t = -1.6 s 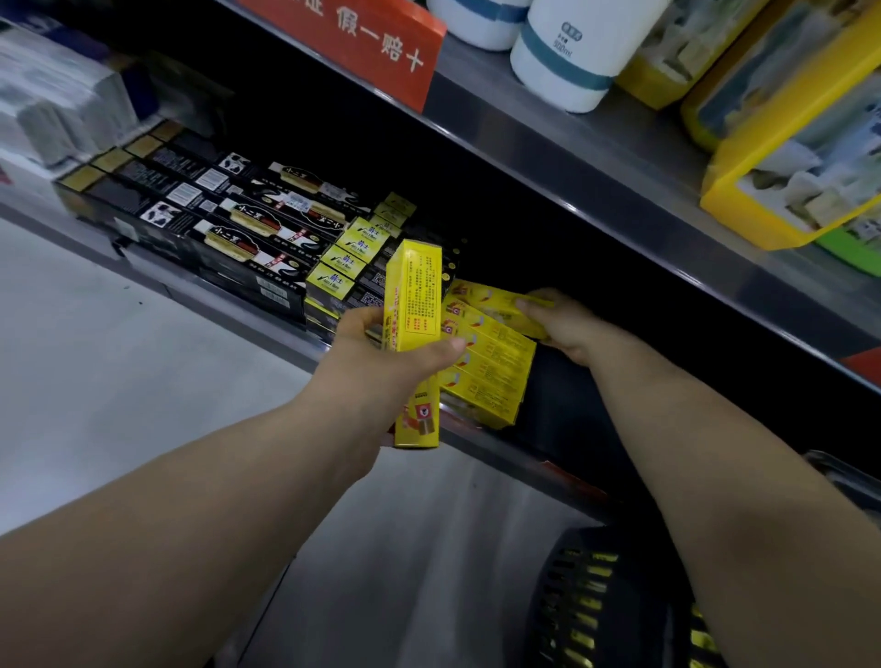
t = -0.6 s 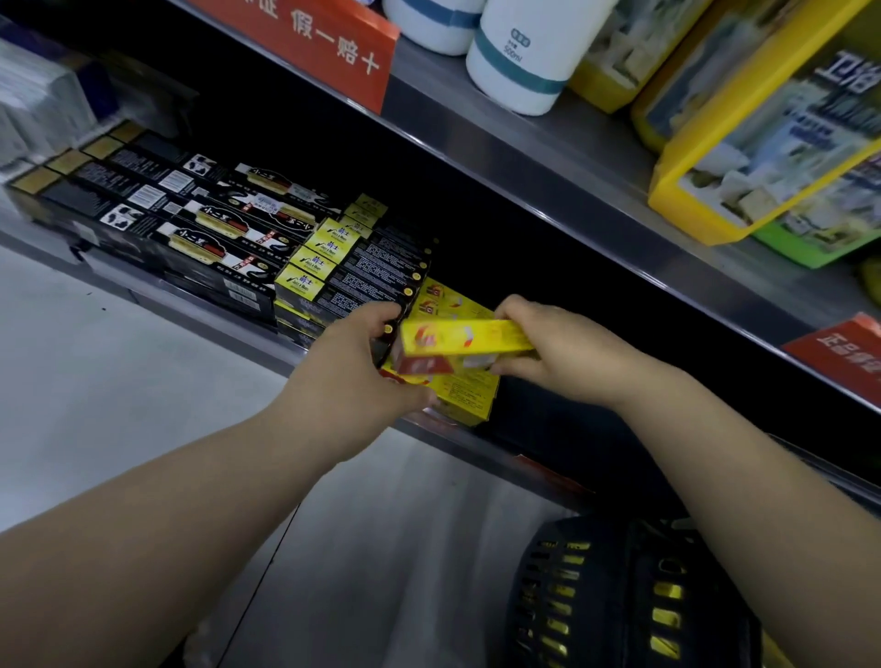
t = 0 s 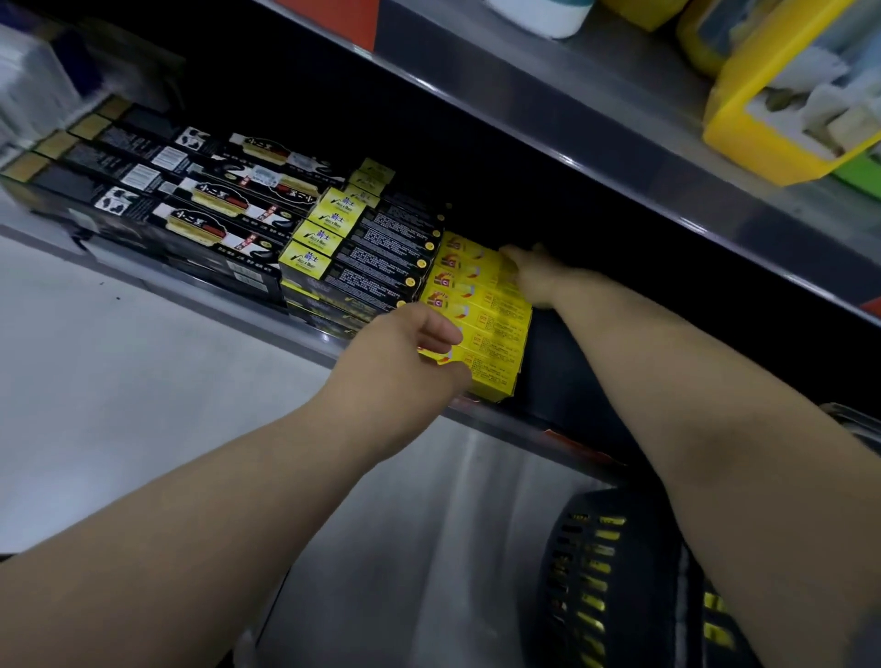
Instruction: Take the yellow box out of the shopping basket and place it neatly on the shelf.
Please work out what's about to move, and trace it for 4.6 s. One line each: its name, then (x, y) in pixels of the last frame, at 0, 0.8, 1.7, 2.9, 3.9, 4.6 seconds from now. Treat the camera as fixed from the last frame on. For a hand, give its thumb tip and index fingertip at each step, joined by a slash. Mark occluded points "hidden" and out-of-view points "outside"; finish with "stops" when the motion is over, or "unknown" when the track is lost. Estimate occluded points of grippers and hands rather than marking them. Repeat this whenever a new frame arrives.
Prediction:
yellow shoe polish box: (482, 255) (499, 265) (499, 265) (499, 265) hidden hidden
yellow shoe polish box: hidden hidden (831, 597) (846, 585) outside outside
left hand: (466, 358)/(466, 335) outside outside outside outside outside
right hand: (501, 276)/(497, 248) (865, 512)/(818, 478) (815, 624)/(880, 589) (840, 615)/(875, 575) outside/(854, 637) outside

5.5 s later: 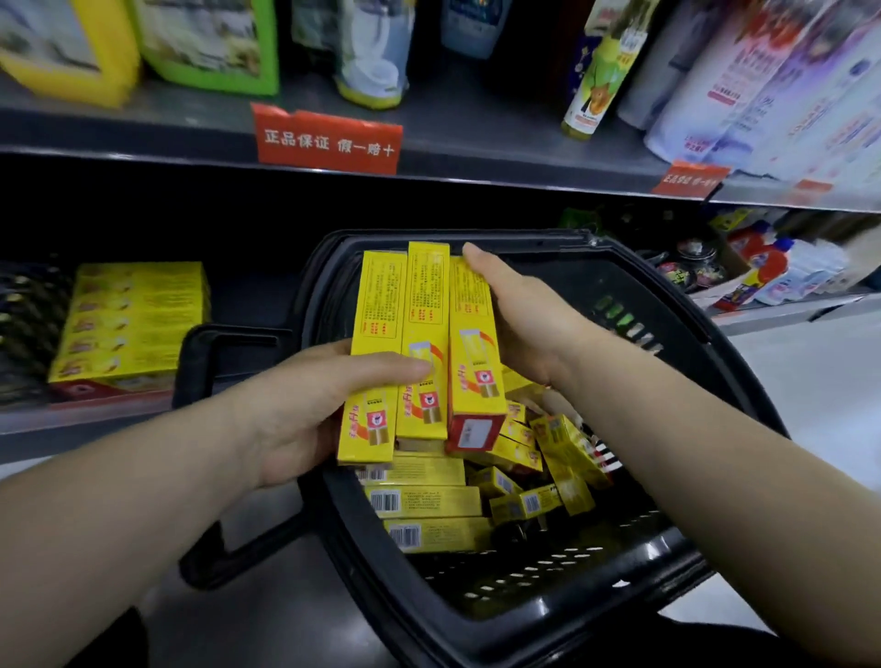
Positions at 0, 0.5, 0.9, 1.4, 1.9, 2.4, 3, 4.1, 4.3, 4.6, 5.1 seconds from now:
yellow shoe polish box: (374, 355) (51, 355) outside outside outside outside outside (10, 327) (98, 271) (126, 317) (129, 316)
yellow shoe polish box: (425, 344) (97, 334) outside outside outside (7, 289) (114, 312) (114, 347) stops
yellow shoe polish box: (475, 353) (250, 322) (168, 281) (153, 226) (143, 254) hidden hidden hidden hidden hidden hidden
left hand: (433, 385)/(448, 377) (111, 350)/(140, 357) outside/(2, 336) unknown
right hand: (459, 252)/(428, 293) (162, 194)/(217, 269) (165, 203)/(189, 241) (176, 220)/(190, 199) (169, 263)/(171, 247) (66, 321)/outside (145, 323)/(160, 283) (6, 318)/outside (106, 279)/(123, 249) (135, 323)/(153, 296) (188, 360)/(143, 296)

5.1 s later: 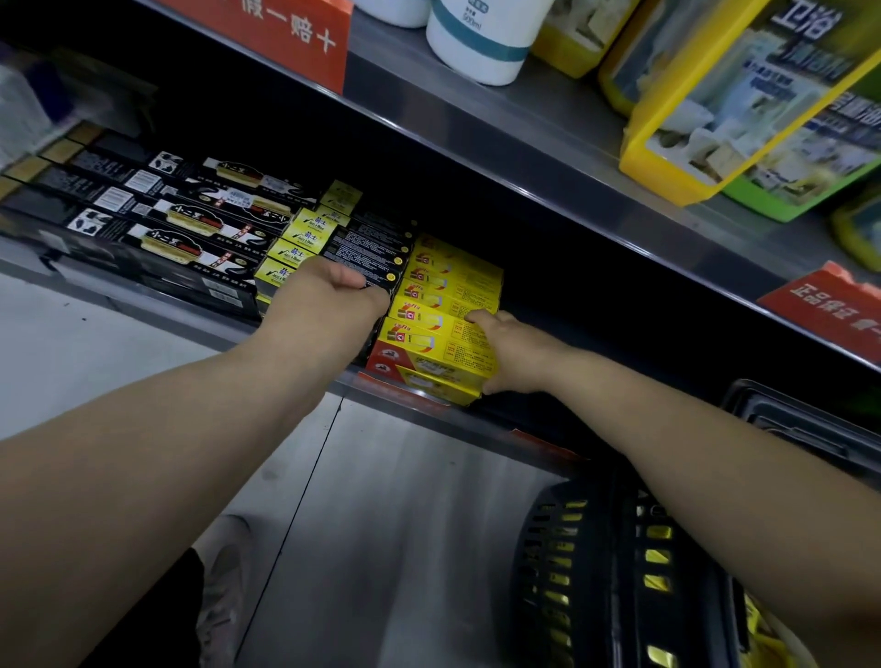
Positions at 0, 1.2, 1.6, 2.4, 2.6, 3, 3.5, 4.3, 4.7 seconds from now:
yellow shoe polish box: hidden hidden (710, 628) (760, 599) (785, 587) (772, 601) (792, 607) (855, 636) (859, 650)
yellow shoe polish box: hidden hidden hidden outside outside (739, 664) outside outside outside
left hand: (378, 286)/(367, 272) outside outside outside/(762, 589) (849, 645)/(759, 522) (834, 639)/(768, 564) outside/(796, 575) outside/(879, 621) outside
right hand: (478, 392)/(464, 310) (848, 613)/(848, 601) (703, 640)/(711, 575) (770, 562)/(768, 540) outside/(823, 530) outside/(684, 598) (880, 552)/(838, 568) (853, 622)/(812, 590) outside/(858, 521)

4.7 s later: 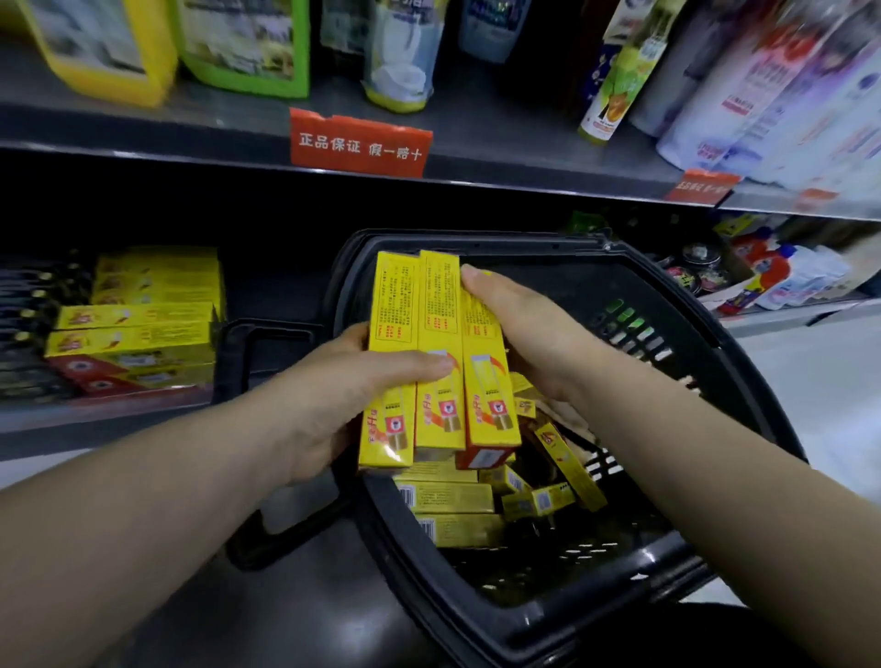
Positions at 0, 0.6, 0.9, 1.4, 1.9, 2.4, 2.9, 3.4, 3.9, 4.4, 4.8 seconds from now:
yellow shoe polish box: (391, 359) (9, 336) outside outside outside outside outside outside (51, 307) (159, 252) (145, 257)
yellow shoe polish box: (440, 351) (51, 313) (10, 336) outside (15, 312) (123, 349) (151, 235) (161, 280) (150, 277) stops
yellow shoe polish box: (486, 372) (196, 265) (142, 235) (150, 293) stops
left hand: (454, 377)/(438, 342) (83, 327)/(109, 322) (42, 342)/(30, 342) (17, 327)/outside (33, 321)/(13, 310) (37, 295)/(47, 326) outside outside (70, 328)/(53, 306) (40, 313)/(28, 287) (46, 305)/(39, 284)
right hand: (456, 266)/(436, 288) (231, 201)/(263, 254) (191, 212)/(205, 237) (191, 291)/(192, 281) (175, 313)/(172, 263) (150, 335)/(136, 302) (168, 236)/(191, 205) (199, 292)/(196, 263) (80, 326)/(45, 295) (181, 244)/(186, 224) (184, 268)/(187, 239)

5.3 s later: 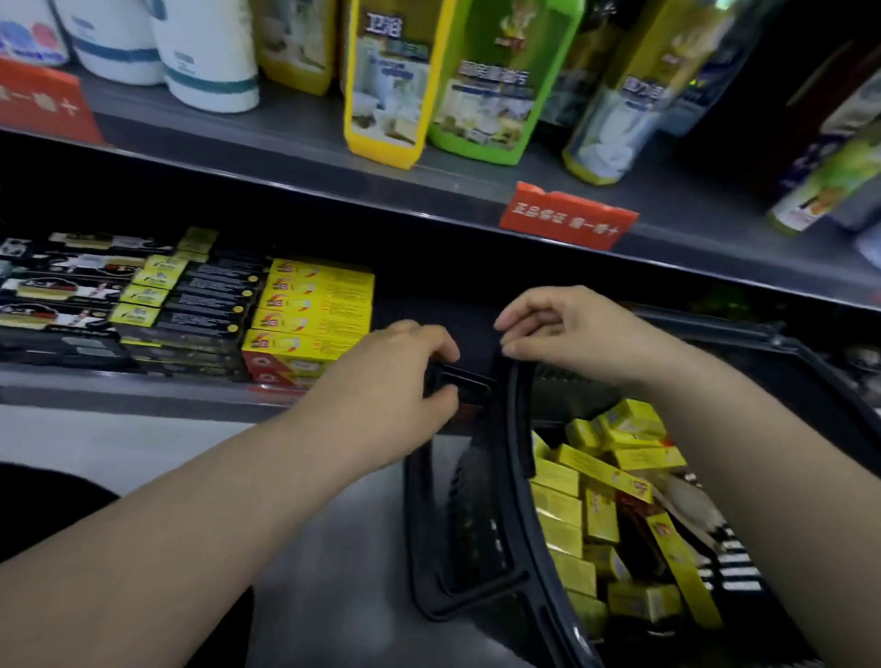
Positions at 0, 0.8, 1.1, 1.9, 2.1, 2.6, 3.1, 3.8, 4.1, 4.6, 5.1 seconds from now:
yellow shoe polish box: (603, 472) (591, 467) (621, 470) (621, 469) (624, 470) (625, 456) (633, 451) (629, 453) (615, 447) (648, 438) (653, 474)
yellow shoe polish box: hidden (693, 595) (693, 595) (648, 607) (659, 557) (664, 466) (693, 453) (663, 462) (654, 462) (689, 452) (707, 482)
yellow shoe polish box: hidden hidden hidden hidden hidden hidden hidden (655, 590) (655, 590) (673, 522) (745, 499)
left hand: (461, 377)/(467, 345) (618, 474)/(622, 453) (643, 466)/(628, 421) (647, 462)/(631, 474) (647, 461)/(635, 480) (666, 452)/(654, 463) (681, 461)/(648, 448) (677, 459)/(658, 458) (662, 465)/(631, 445) (711, 456)/(643, 412) (707, 481)/(668, 448)
right hand: (501, 359)/(497, 340) (605, 484)/(597, 453) (606, 473)/(636, 472) (664, 632)/(606, 568) (648, 536)/(657, 527) (644, 411)/(638, 420) (676, 397)/(638, 397) (633, 391)/(613, 411) (609, 561)/(601, 526) (665, 488)/(649, 464) (713, 369)/(617, 375)

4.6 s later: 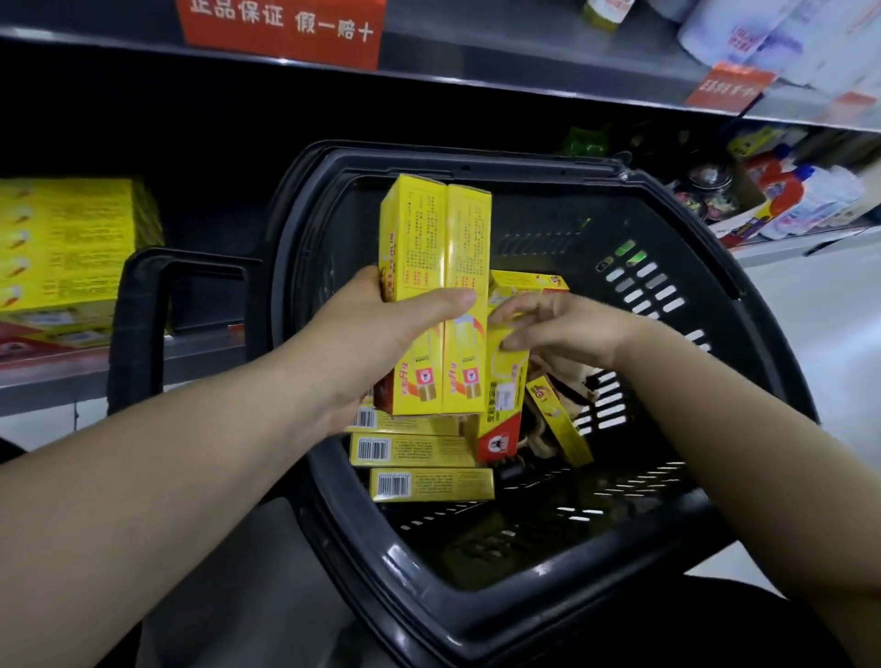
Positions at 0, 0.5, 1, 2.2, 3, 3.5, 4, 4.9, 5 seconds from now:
yellow shoe polish box: (414, 295) (338, 324) outside outside outside outside outside (25, 254) (24, 264)
yellow shoe polish box: (467, 299) (404, 327) outside outside outside (14, 166) (22, 138) outside outside
yellow shoe polish box: (504, 379) (478, 334) (180, 265) (14, 151) hidden hidden hidden hidden hidden
left hand: (490, 297)/(446, 270) (416, 324)/(429, 299) (15, 254)/(129, 267) outside outside outside outside outside outside
right hand: (500, 347)/(486, 327) (443, 178)/(387, 228) (166, 124)/(162, 160) (86, 149)/(91, 128) (13, 264)/outside (78, 183)/(85, 138) (88, 135)/(72, 117) (63, 271)/(67, 216) (65, 285)/(71, 230)

